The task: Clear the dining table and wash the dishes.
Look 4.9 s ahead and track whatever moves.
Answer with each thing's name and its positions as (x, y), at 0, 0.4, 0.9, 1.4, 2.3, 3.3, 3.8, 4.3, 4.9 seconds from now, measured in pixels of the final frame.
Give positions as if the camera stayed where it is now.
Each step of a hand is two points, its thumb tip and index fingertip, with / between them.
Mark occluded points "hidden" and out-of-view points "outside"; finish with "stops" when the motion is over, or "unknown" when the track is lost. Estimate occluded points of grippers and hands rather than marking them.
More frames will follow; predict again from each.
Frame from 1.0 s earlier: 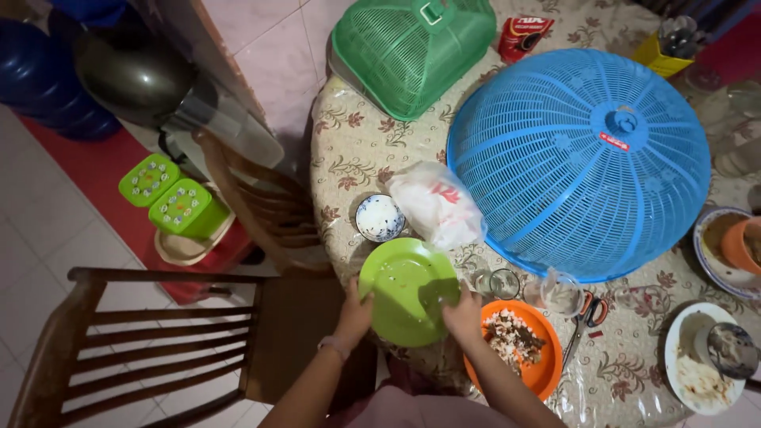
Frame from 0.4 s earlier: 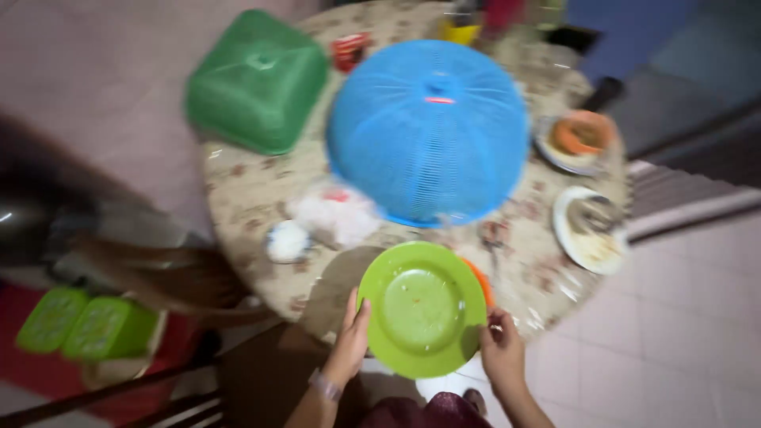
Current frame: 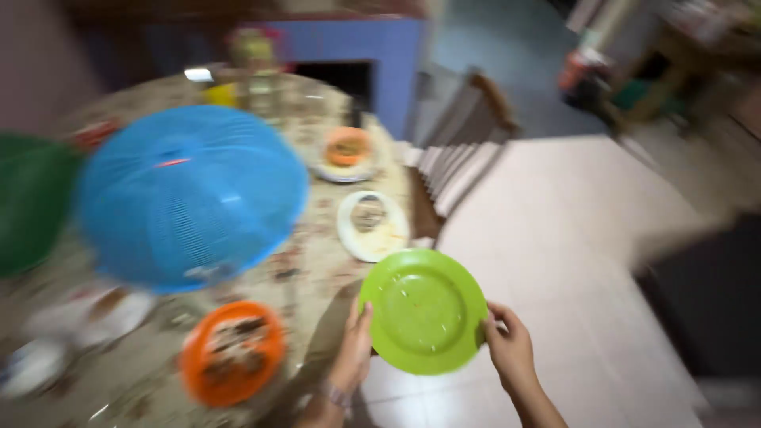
green plastic plate: (422, 311) (535, 250) (637, 176) (614, 53) outside outside outside outside outside
left hand: (366, 306)/(366, 293) (499, 228)/(502, 220) (606, 142)/(601, 145) (588, 43)/(579, 49) outside outside outside outside outside
right hand: (486, 319)/(483, 306) (590, 271)/(587, 261) (688, 208)/(686, 205) (658, 54)/(652, 54) outside outside outside outside outside

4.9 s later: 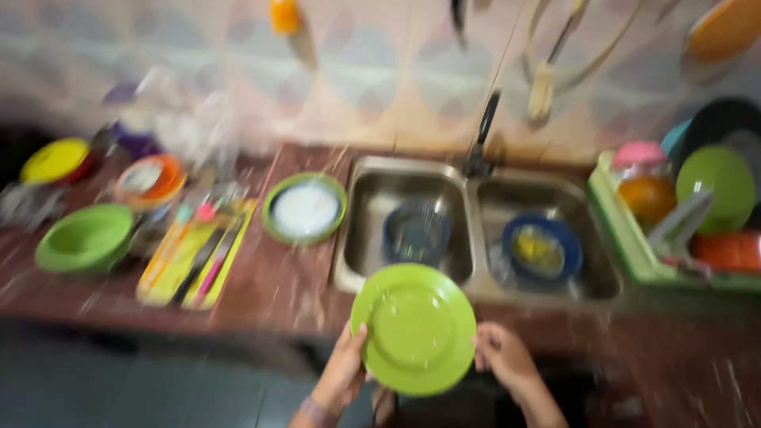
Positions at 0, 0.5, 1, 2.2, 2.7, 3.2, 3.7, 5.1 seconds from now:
green plastic plate: (413, 328) (436, 232) (432, 224) (429, 245) (407, 233) (437, 241) (425, 247) (316, 210)
white speckled plate with dark blue rim: (304, 207) (304, 207) (304, 207) (304, 207) (304, 207) (304, 207) (304, 207) (300, 191)
green plastic plate: (304, 209) (304, 209) (304, 209) (304, 209) (304, 209) (304, 209) (304, 209) (301, 191)
black faucet handle: (496, 164) (496, 164) (496, 164) (496, 164) (496, 164) (480, 176) (483, 170) (483, 170)
left hand: (363, 332)/(371, 318) (401, 226)/(408, 222) (405, 232)/(407, 229) (399, 251)/(406, 251) (401, 247)/(376, 232) (416, 252)/(421, 250) (399, 259)/(402, 256) (272, 218)/(271, 215)
right hand: (473, 339)/(467, 337) (502, 185)/(511, 176) (451, 201)/(451, 200) (465, 238)/(461, 235) (439, 256)/(436, 258) (481, 187)/(478, 187) (448, 220)/(448, 229) (356, 207)/(359, 205)

